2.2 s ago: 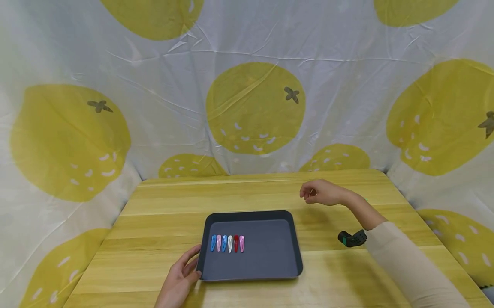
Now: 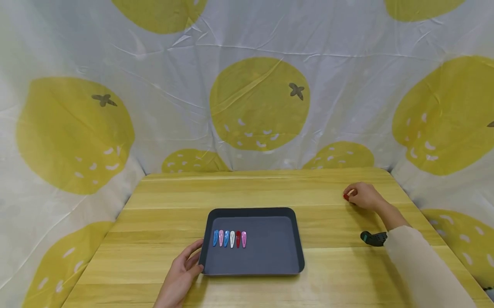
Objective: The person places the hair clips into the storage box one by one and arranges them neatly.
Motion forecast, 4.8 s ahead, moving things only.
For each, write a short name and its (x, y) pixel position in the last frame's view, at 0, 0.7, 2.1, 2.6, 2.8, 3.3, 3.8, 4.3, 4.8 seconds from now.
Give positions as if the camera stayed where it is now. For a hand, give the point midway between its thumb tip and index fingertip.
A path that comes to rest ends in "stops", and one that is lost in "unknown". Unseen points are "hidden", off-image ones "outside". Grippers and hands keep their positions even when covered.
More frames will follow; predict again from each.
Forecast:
red hair clip: (347, 198) (338, 199) (304, 203) (287, 207) (278, 209) (254, 221) (250, 238) stops
right hand: (343, 198) (333, 197) (299, 200) (280, 204) (270, 206) (247, 219) (243, 234) stops

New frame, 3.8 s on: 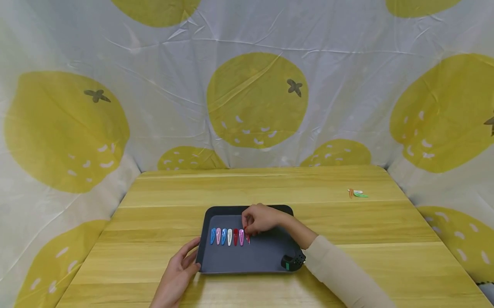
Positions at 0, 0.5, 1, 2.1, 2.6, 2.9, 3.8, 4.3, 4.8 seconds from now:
right hand: (240, 232) (241, 234) (241, 233) (265, 210) (290, 196) (305, 188) (349, 187) (353, 195) (353, 197)

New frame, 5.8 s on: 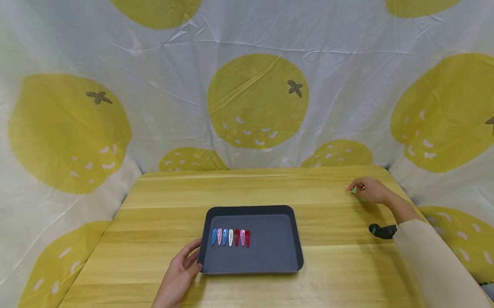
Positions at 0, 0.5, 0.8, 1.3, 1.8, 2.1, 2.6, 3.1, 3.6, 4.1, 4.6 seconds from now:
green hair clip: (357, 194) (348, 192) (341, 192) (323, 194) (306, 199) (295, 201) (275, 206) (261, 226) (255, 237) stops
right hand: (349, 192) (338, 190) (332, 190) (316, 191) (299, 196) (289, 198) (270, 204) (255, 224) (250, 234) stops

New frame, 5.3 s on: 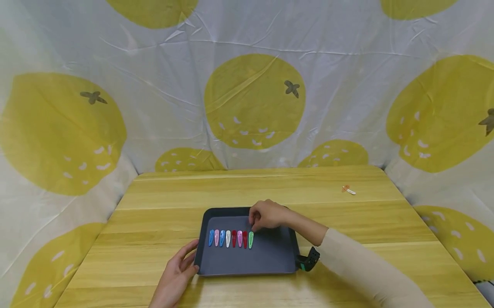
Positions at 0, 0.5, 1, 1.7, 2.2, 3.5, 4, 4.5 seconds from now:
right hand: (248, 229) (262, 212) (276, 190) (298, 177) (322, 174) (341, 193) (342, 194) (336, 188)

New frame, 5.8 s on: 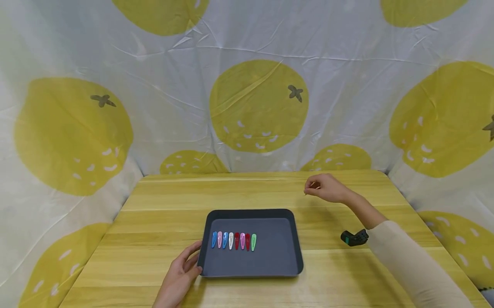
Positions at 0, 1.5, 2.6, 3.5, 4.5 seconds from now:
orange hair clip: (306, 192) (274, 223) (261, 243) stops
right hand: (301, 193) (267, 219) (254, 238) (253, 240) (269, 218)

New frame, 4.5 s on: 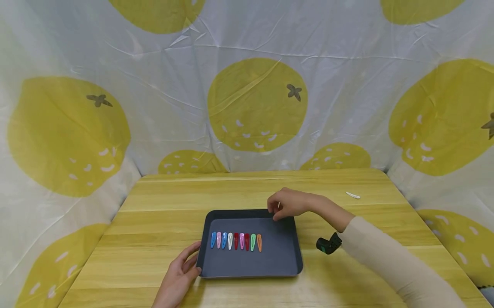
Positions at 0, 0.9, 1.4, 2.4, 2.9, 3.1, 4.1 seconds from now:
white hair clip: (353, 195) (353, 195) (353, 195) (351, 194) (351, 194) (351, 195) (339, 191)
right hand: (268, 218) (299, 190) (318, 183) (349, 194) (351, 198) (351, 198) (334, 191)

